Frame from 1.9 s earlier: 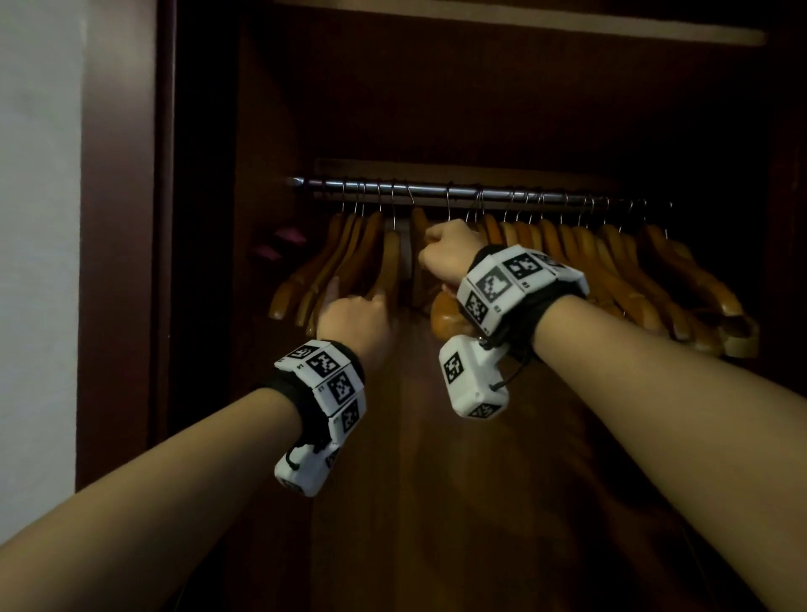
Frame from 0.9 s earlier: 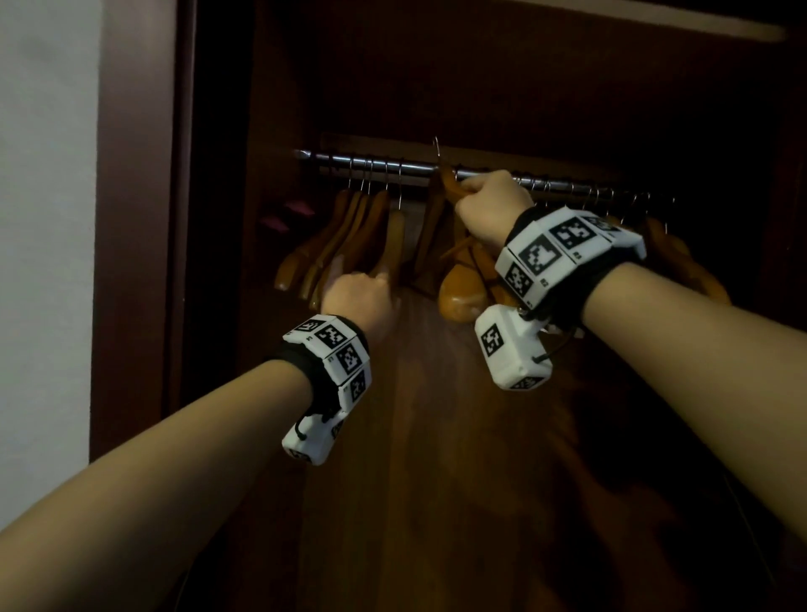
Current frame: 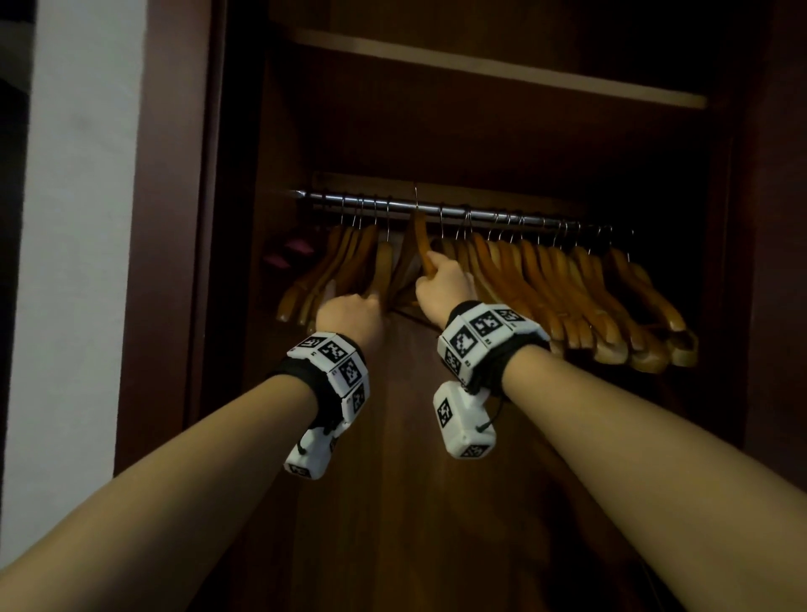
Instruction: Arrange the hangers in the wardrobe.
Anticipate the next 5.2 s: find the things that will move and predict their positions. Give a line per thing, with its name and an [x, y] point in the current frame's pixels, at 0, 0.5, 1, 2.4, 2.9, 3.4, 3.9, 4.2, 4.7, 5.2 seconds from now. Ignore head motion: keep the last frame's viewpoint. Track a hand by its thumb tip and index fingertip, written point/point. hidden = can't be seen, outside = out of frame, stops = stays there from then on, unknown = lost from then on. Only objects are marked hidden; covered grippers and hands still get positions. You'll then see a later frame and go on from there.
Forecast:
slim orange wooden hanger: [424, 252] [420, 260] [412, 274] [424, 271] stops
wide wooden suit hanger: [448, 250] [448, 250] [448, 250] [436, 290] [444, 286] [443, 282] [441, 280] stops
left hand: [383, 309]/[378, 292] [387, 311]/[379, 289] [393, 311]/[385, 288] [400, 328]/[416, 281] [450, 291]/[411, 291] [442, 295]/[445, 284] stops
right hand: [426, 273]/[432, 243] [419, 280]/[421, 257] [416, 259]/[412, 278] [417, 302]/[438, 290] [484, 283]/[486, 274] [483, 317]/[495, 290] [479, 316]/[486, 295] [473, 316]/[481, 311] [464, 300]/[471, 297] [460, 310]/[473, 306]

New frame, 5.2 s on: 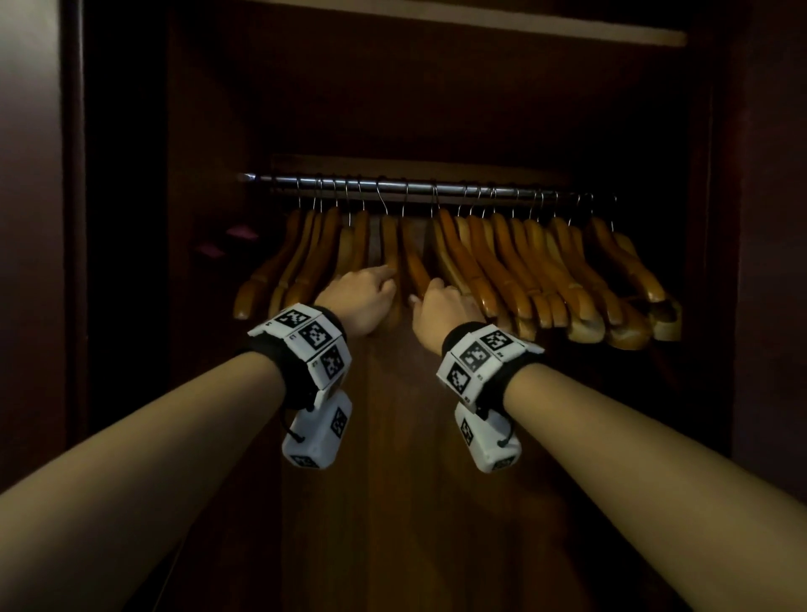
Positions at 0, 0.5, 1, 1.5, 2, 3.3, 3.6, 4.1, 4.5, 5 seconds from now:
left hand: [392, 275]/[396, 268] [445, 273]/[401, 252] [434, 301]/[415, 279] [423, 301]/[412, 283] [407, 303]/[429, 278] [410, 298]/[448, 271] [409, 298]/[444, 272] [408, 299]/[443, 274] [412, 301]/[446, 275] [433, 290]/[455, 274]
right hand: [416, 293]/[434, 287] [457, 282]/[465, 263] [462, 287]/[471, 284] [442, 297]/[451, 273] [438, 277]/[445, 271] [462, 267]/[472, 263] [464, 279]/[480, 262] [478, 282]/[487, 267] [468, 284]/[478, 273] [491, 249]/[491, 257]

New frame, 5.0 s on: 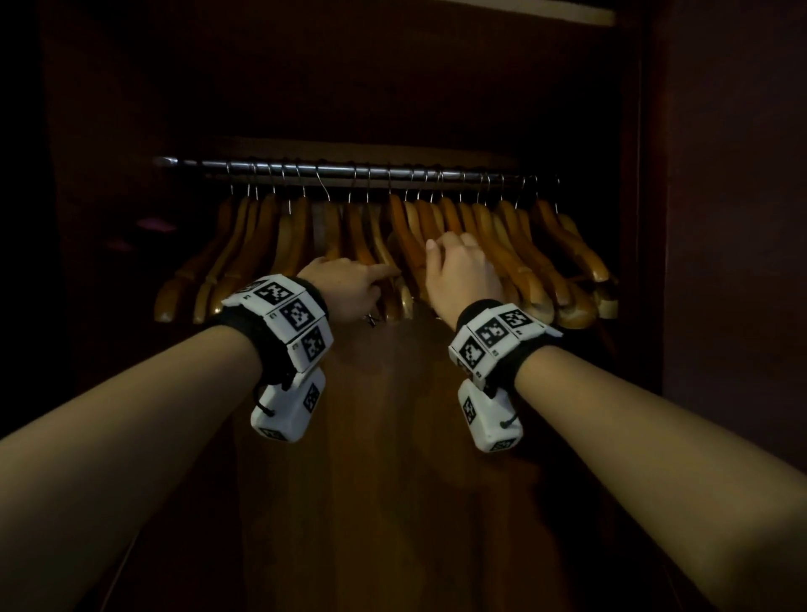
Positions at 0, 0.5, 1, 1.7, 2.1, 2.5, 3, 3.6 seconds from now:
thin pale wooden hanger: [383, 252] [422, 234] stops
reddish-orange wooden hanger: [409, 245] [420, 225] [417, 229] [407, 226] stops
light yellow wooden hanger: [417, 230] [446, 234] stops
orange wooden clip hanger: hidden [443, 240] [446, 233] [441, 233] [451, 231] [452, 232] [444, 233] [447, 218]
glossy brown wooden hanger: [572, 244] [572, 244] [572, 244] [572, 244] [572, 244] [572, 244] [572, 244] [566, 216]
left hand: [377, 280]/[401, 262] [443, 254]/[431, 244] [434, 274]/[426, 271] [423, 273]/[429, 261] [419, 274]/[423, 268] [416, 275]/[424, 267] [427, 274]/[429, 263] [499, 254]/[476, 235]
right hand: [433, 235]/[435, 243] [457, 256]/[464, 229] [462, 263]/[454, 260] [453, 280]/[447, 245] [466, 272]/[463, 248] [472, 282]/[464, 245] [445, 265]/[448, 250] [555, 238]/[559, 213]

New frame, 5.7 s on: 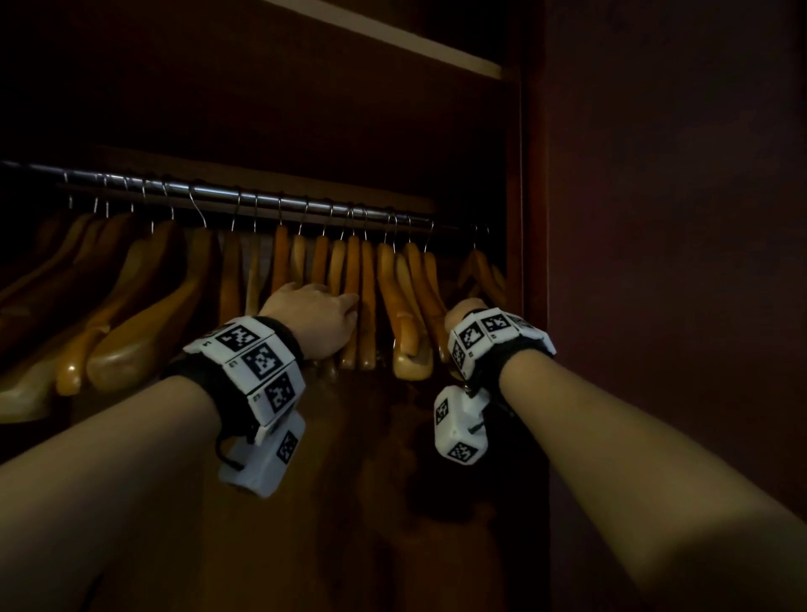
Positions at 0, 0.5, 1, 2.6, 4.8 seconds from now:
brown wooden hanger: [427, 300] [427, 300] [427, 300] [459, 294] [460, 298]
wide brown wooden hanger: [435, 284] [437, 290] [452, 288] [477, 298] [477, 298]
right hand: [444, 329]/[459, 321] [441, 332]/[451, 331] [456, 319]/[462, 328] [457, 337]/[460, 295] unknown

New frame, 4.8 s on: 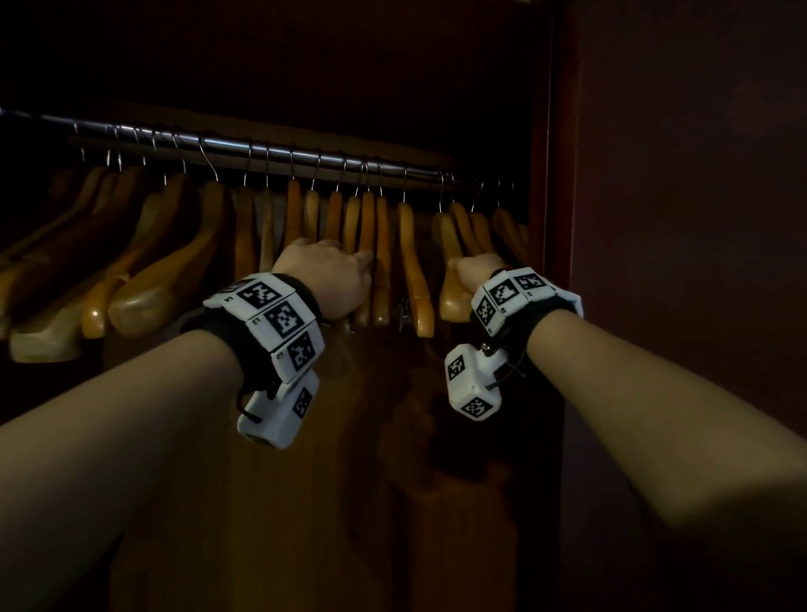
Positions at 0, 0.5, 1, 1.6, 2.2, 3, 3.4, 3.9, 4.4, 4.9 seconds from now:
orange wooden hanger: [367, 240] [367, 240] [367, 240] [367, 240] [367, 240] [380, 258] [380, 256] [379, 229] [384, 231] [405, 233]
orange wooden hanger: [382, 259] [382, 259] [382, 259] [382, 259] [385, 256] [422, 240] [424, 237] [421, 228] stops
amber wooden clip hanger: [414, 268] [400, 245] [417, 247] [434, 247] [438, 235] stops

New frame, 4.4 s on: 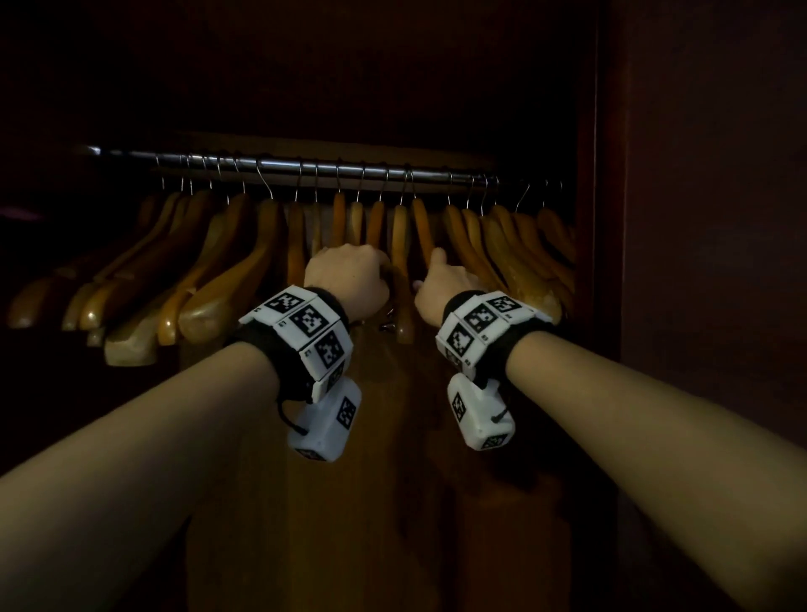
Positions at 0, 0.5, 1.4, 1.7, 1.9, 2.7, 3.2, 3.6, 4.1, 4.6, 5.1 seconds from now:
reddish-orange wooden hanger: [338, 223] [338, 223] [338, 223] [338, 223] [338, 223] [341, 227] [335, 239] [343, 239] [339, 238] [340, 240] [361, 254]
light yellow wooden hanger: [356, 226] [356, 226] [356, 226] [356, 226] [356, 226] [356, 226] [370, 263] [374, 262] [380, 265] [380, 265] [379, 243]
orange wooden clip hanger: [376, 230] [377, 232] [378, 241] [378, 241] [379, 241] [383, 259] [384, 244] [386, 244] [404, 243] stops
golden wooden hanger: [401, 265] [401, 265] [412, 251] [415, 249] [420, 249] [415, 227] [430, 246] stops
orange wooden hanger: [426, 240] [447, 241] [455, 243] stops
left hand: [384, 268]/[393, 263] [387, 269]/[398, 264] [385, 261]/[388, 261] [390, 261]/[392, 257] [388, 262]/[392, 258] [358, 272]/[349, 253] [355, 306]/[347, 260] [390, 351]/[359, 284] [387, 340]/[353, 287] [383, 327]/[354, 273] [354, 335]/[324, 253]
right hand: [422, 282]/[433, 259] [455, 277]/[458, 257] [421, 299]/[430, 275] [426, 287]/[436, 263] [430, 287]/[443, 266] [394, 255]/[396, 237] [378, 279]/[386, 258] [386, 277]/[391, 247] [410, 277]/[408, 247] [406, 284]/[410, 251] [381, 288]/[363, 262]

